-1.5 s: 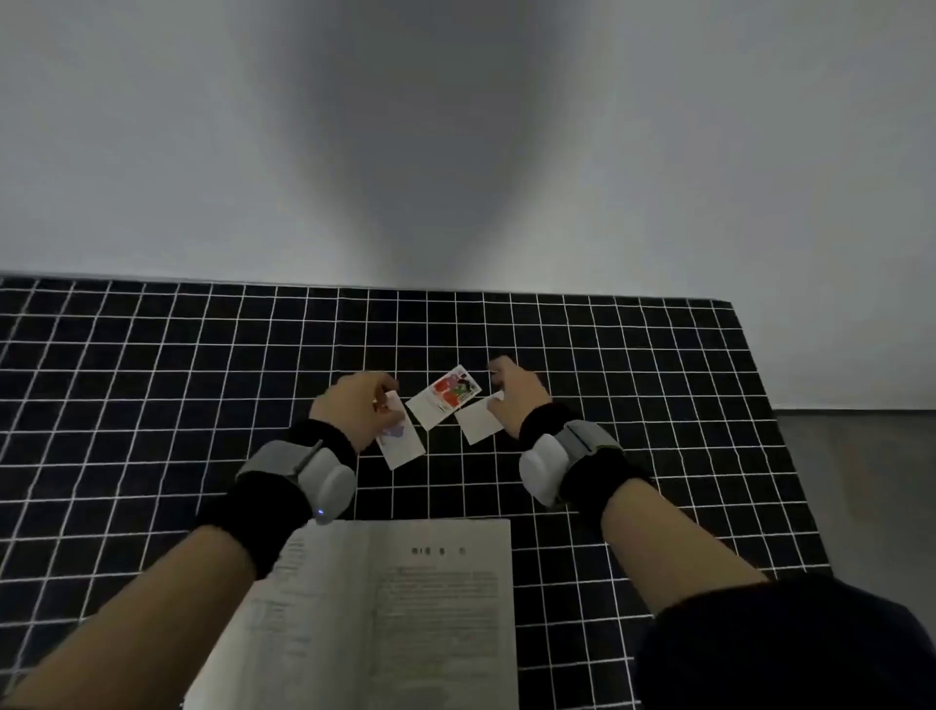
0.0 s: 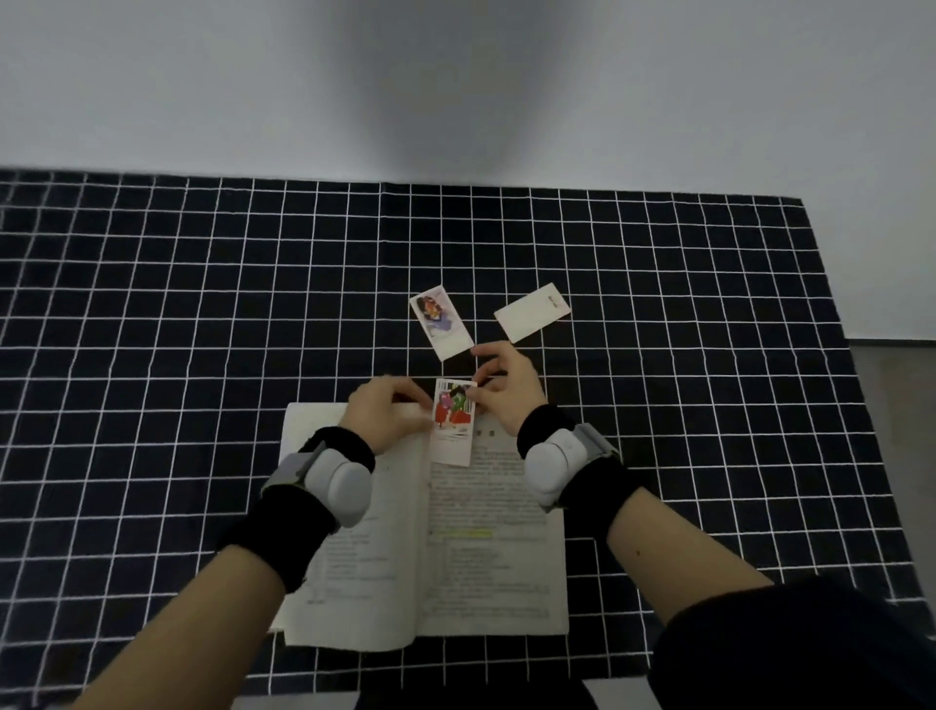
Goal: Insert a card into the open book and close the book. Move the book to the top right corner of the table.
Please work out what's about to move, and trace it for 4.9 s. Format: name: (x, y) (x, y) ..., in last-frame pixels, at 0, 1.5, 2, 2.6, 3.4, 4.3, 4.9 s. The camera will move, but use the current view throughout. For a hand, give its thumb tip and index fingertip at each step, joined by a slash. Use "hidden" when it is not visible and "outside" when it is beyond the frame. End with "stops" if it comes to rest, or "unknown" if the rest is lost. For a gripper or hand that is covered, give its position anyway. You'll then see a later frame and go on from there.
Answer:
blue textbook: (424, 524) (421, 510) (484, 518) (487, 512) (489, 513) (532, 513) (713, 361)
card with red picture: (453, 420) (437, 443) (437, 443) (437, 443) (437, 443) (566, 408) (845, 214)
left hand: (441, 420)/(435, 407) (338, 413)/(332, 413) (447, 410)/(451, 420) (418, 438)/(425, 428) (421, 431)/(420, 378) (510, 480)/(524, 414) (735, 313)/(731, 293)
right hand: (469, 392)/(472, 353) (521, 411)/(527, 377) (557, 445)/(570, 415) (559, 452)/(573, 437) (543, 465)/(572, 441) (581, 493)/(625, 469) (776, 356)/(710, 373)

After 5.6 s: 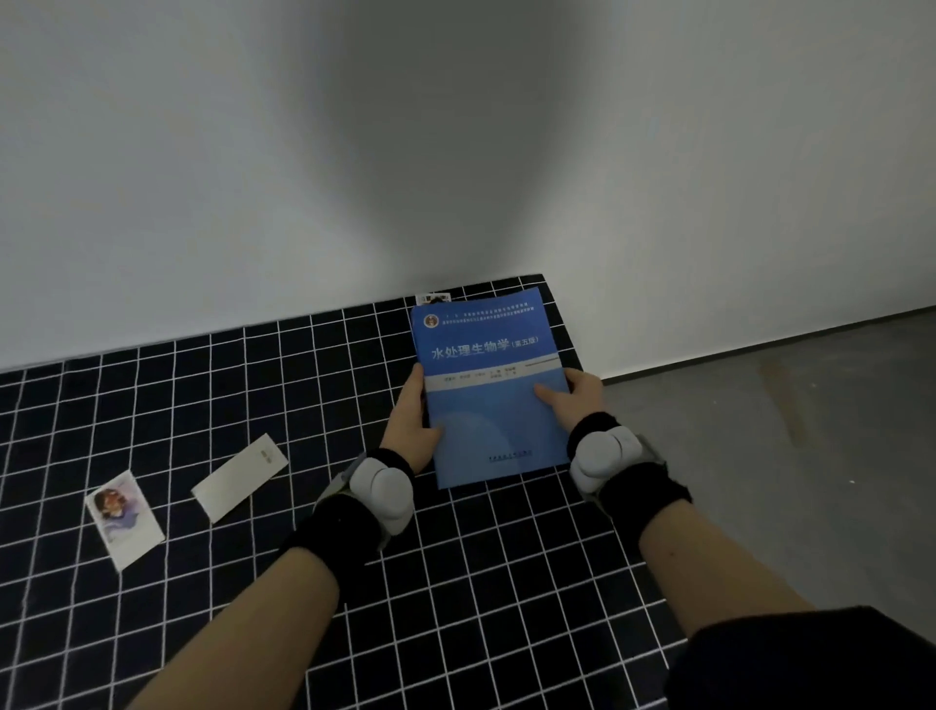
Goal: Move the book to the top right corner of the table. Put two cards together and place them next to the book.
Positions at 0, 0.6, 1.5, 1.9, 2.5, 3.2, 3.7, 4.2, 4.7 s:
blue textbook: (490, 386) (493, 362) stops
card with purple picture: (124, 520) (124, 520) (124, 520) (126, 519) (108, 538) (119, 541) (144, 522) (196, 473) hidden
white-backed card with green picture: (240, 477) (240, 477) (240, 477) (235, 483) (206, 471) (183, 516) (189, 522) (239, 491) (307, 436)
left hand: (443, 427)/(440, 363) (453, 403)/(441, 343) (214, 473)/(230, 425) (115, 566)/(103, 480) (76, 549)/(70, 499) (66, 530)/(85, 509) (112, 510)/(130, 483) (197, 489)/(198, 455) (286, 424)/(285, 401)
right hand: (536, 388)/(541, 384) (532, 358)/(555, 346) (389, 411)/(404, 366) (243, 486)/(250, 429) (223, 482)/(237, 475) (195, 514)/(194, 521) (201, 518)/(203, 537) (261, 483)/(266, 508) (431, 388)/(427, 401)

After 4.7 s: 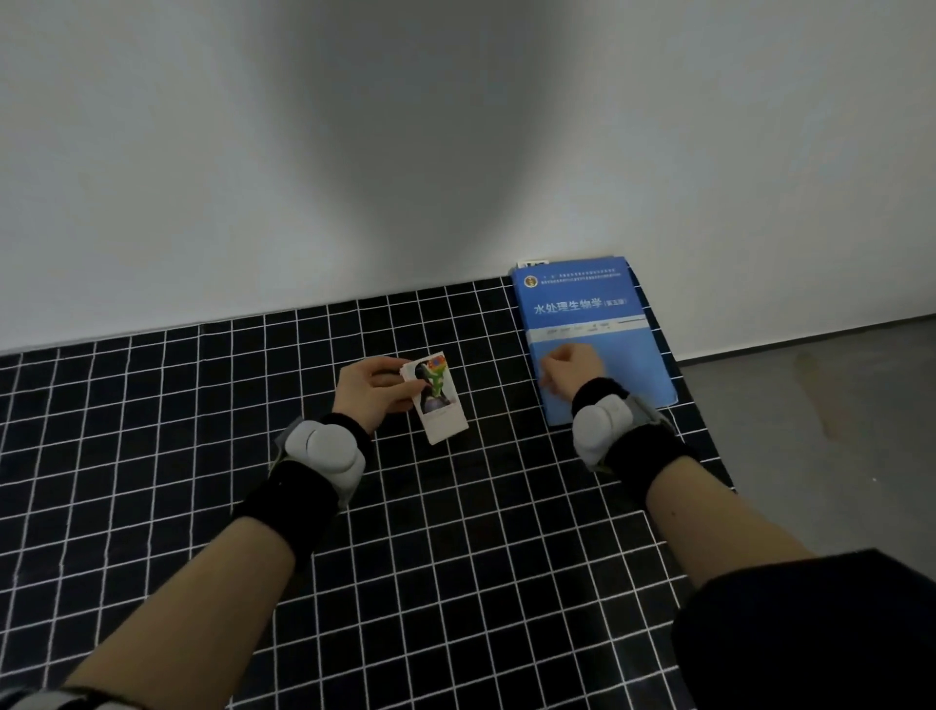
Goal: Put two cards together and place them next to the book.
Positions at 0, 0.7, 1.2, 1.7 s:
white-backed card with green picture: (436, 397) (491, 309) (497, 304) (501, 301)
left hand: (422, 384)/(415, 365) (481, 300)/(471, 288) (488, 292)/(474, 282) (481, 294)/(466, 280)
right hand: (540, 359)/(536, 371) (546, 365)/(567, 348) stops

